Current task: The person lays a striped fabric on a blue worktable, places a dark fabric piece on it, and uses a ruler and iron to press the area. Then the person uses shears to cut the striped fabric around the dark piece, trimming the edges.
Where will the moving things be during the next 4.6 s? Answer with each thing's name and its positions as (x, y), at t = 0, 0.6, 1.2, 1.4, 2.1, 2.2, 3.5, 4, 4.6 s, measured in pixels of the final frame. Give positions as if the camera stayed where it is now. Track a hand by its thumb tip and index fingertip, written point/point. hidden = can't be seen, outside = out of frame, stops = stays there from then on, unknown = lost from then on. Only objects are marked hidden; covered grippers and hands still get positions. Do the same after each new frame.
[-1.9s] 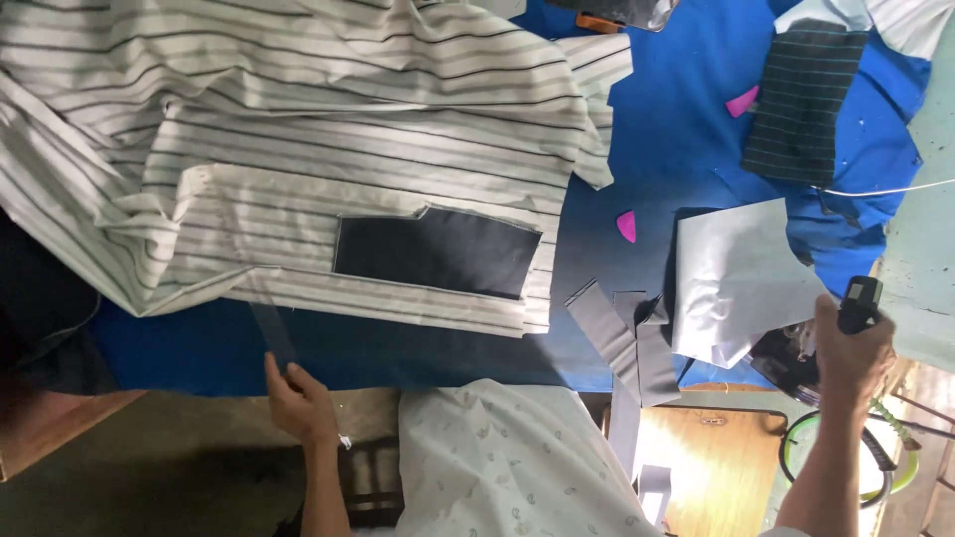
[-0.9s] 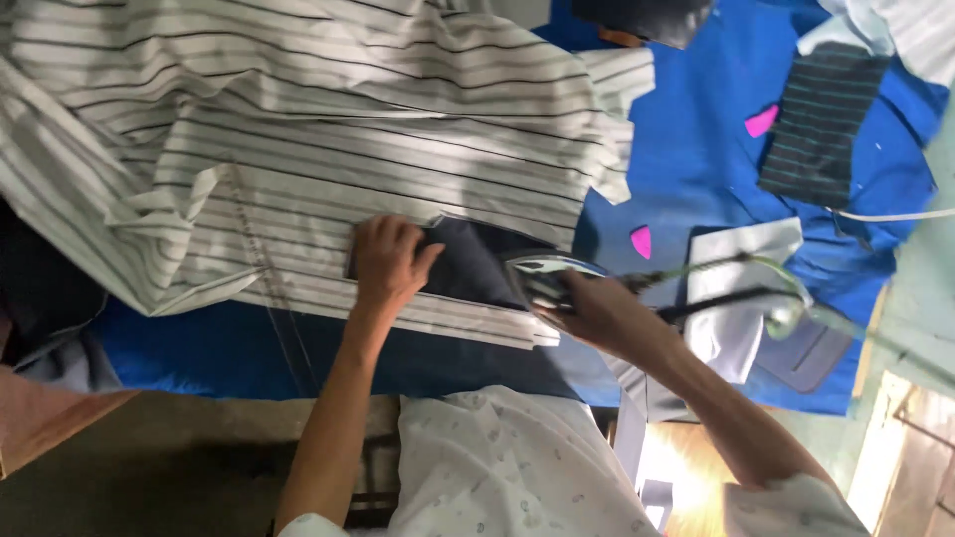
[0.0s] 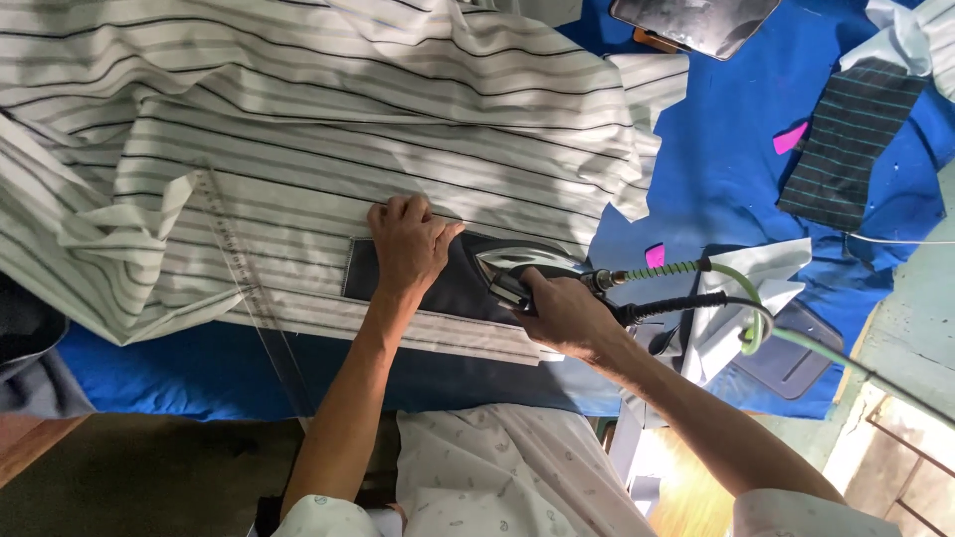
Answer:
steam iron with black handle: (534, 279) (500, 262) (496, 268) (494, 267) (543, 282) (559, 288) (465, 291) (669, 362) (862, 455)
left hand: (463, 221)/(438, 238) (399, 221)/(389, 255) (353, 275)/(357, 310) (348, 276)/(353, 311) (336, 299)/(341, 336) (336, 301)/(341, 337) (310, 305)/(319, 352) (295, 344)/(299, 348) (303, 310)/(299, 311)
right hand: (519, 316)/(524, 294) (485, 305)/(488, 277) (482, 307)/(489, 282) (479, 307)/(490, 282) (523, 318)/(533, 300) (537, 321)/(550, 304) (437, 333)/(436, 317) (643, 352)/(655, 339) (866, 417)/(859, 442)

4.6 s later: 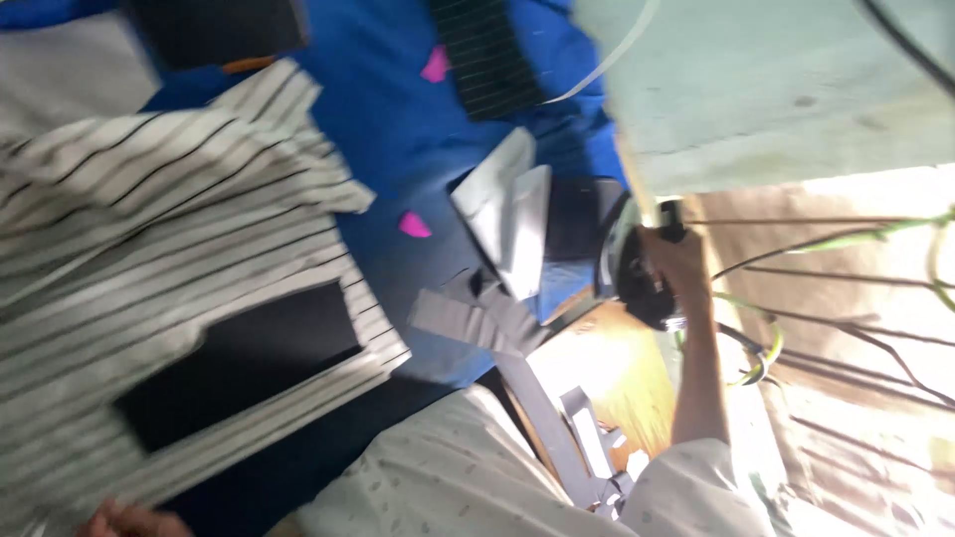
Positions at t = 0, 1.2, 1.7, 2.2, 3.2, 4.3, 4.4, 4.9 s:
steam iron with black handle: (645, 265) (586, 210) stops
clear plastic ruler: hidden (59, 528) outside outside outside stops
left hand: (105, 500)/(106, 502) outside outside outside (146, 450)/(140, 465) (146, 455)/(136, 470) (136, 453)/(122, 467) (254, 417)/(275, 390)
right hand: (643, 232)/(649, 254) (359, 361)/(355, 349) (257, 429)/(243, 402) (312, 453)/(309, 438) (360, 357)/(356, 348) (369, 357)/(359, 354) (372, 355)/(361, 352) (365, 330)/(337, 332)

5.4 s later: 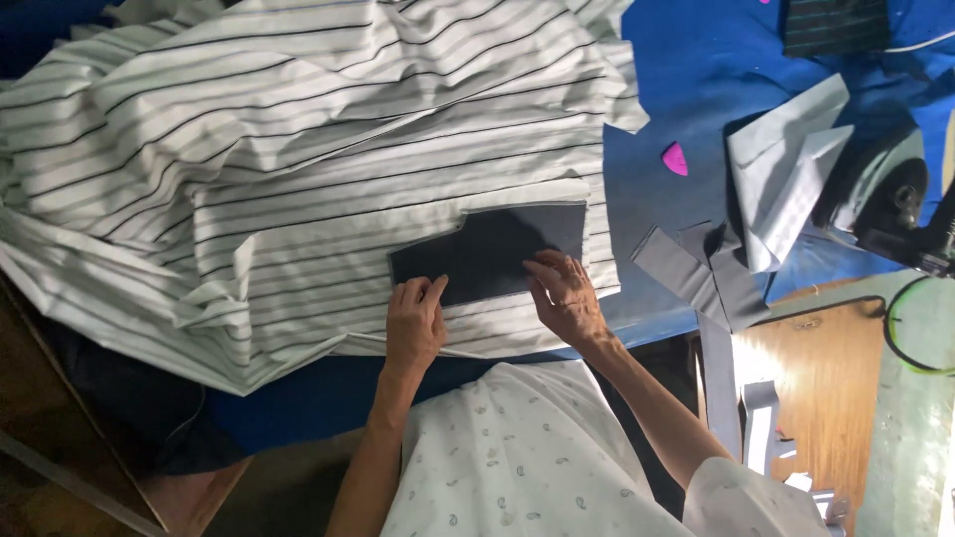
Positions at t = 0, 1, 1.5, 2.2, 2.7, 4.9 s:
clear plastic ruler: (75, 483) (75, 483) hidden hidden hidden (49, 481)
white striped fabric: (328, 186) (328, 186) (328, 186) (346, 195) (344, 202) (324, 192)
left hand: (434, 299)/(448, 279) (373, 310)/(397, 306) (375, 340)/(372, 321) (359, 325)/(348, 336) (358, 320)/(343, 326) (65, 472)/(57, 485)
right hand: (535, 278)/(525, 265) (533, 260)/(526, 252) (534, 337)/(535, 318) (579, 300)/(593, 296) (580, 282)/(595, 288) (574, 339)/(574, 332)

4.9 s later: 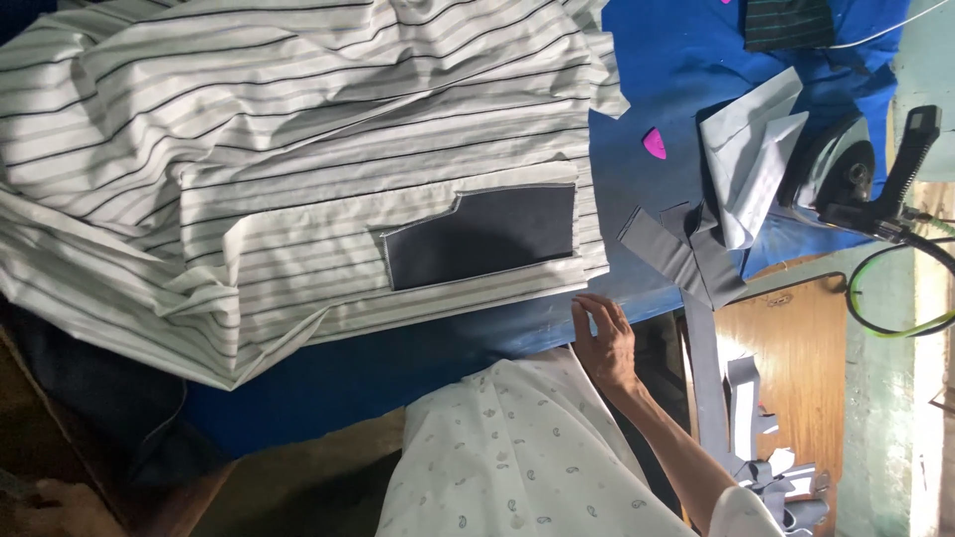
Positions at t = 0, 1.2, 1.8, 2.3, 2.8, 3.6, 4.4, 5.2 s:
clear plastic ruler: (12, 485) (474, 308) (487, 312) (483, 319) (477, 320) hidden (23, 492) (23, 492)
left hand: (27, 479)/(17, 495) (478, 367)/(461, 351) (490, 352)/(476, 331) stops
right hand: (576, 307)/(576, 300) (611, 312)/(606, 309) (621, 302)/(618, 300) (613, 299)/(613, 298) (600, 306)/(599, 302) (568, 253)/(597, 237) (557, 261)/(581, 258) (560, 261)/(576, 259)

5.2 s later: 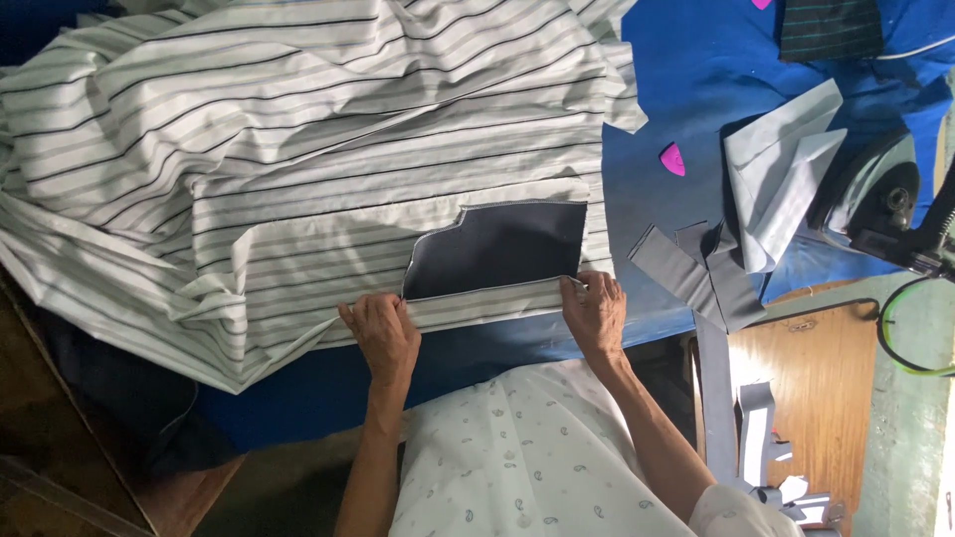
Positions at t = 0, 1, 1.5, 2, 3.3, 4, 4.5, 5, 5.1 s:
left hand: (401, 300)/(400, 309) (404, 300)/(389, 284) (403, 304)/(388, 289) (404, 307)/(390, 292) (506, 324)/(511, 294) (478, 328)/(481, 302) (397, 331)/(393, 306) (391, 323)/(367, 312) (399, 314)/(364, 300)
right hand: (562, 281)/(579, 280) (562, 279)/(576, 278) (570, 277)/(580, 288) (570, 280)/(579, 291) (531, 320)/(528, 288) (519, 318)/(523, 287) (517, 317)/(519, 287) (486, 335)/(490, 303) (473, 339)/(478, 306)

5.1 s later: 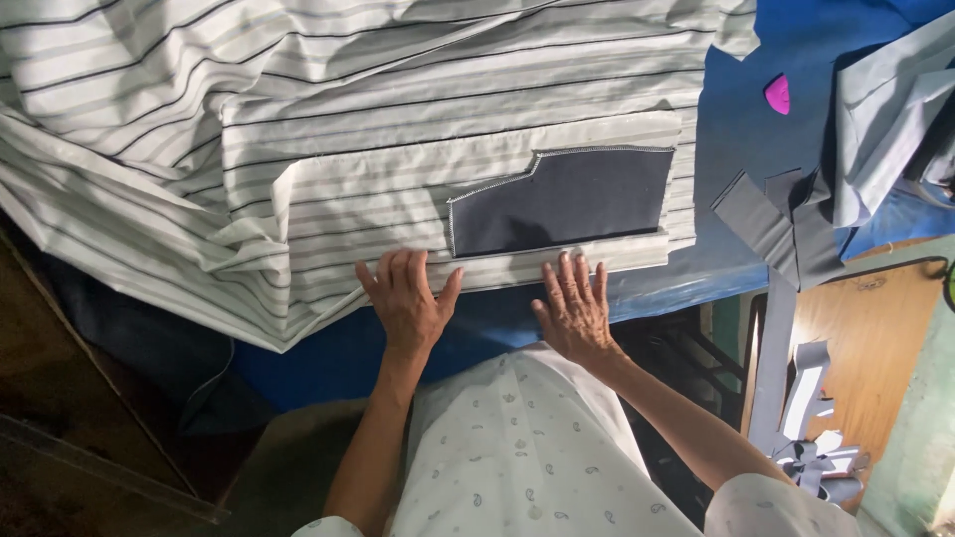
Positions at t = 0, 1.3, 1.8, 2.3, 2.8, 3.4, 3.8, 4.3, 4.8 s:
clear plastic ruler: (97, 467) hidden hidden outside (1, 441) outside (127, 392) (312, 387) (435, 383)
white striped fabric: (370, 142) (415, 141) (380, 137) (282, 160) stops
left hand: (463, 270)/(425, 255) (418, 260)/(414, 257) (264, 349)/(256, 334) (74, 446)/(45, 456) (137, 483)/(120, 493) (10, 436)/outside unknown
right hand: (534, 299)/(544, 264) (595, 301)/(620, 264) (551, 331)/(548, 308) (509, 332)/(510, 331) (489, 329)/(489, 326) (421, 367)/(425, 357) (440, 363)/(441, 354) (470, 330)/(458, 334) (473, 315)/(450, 318)

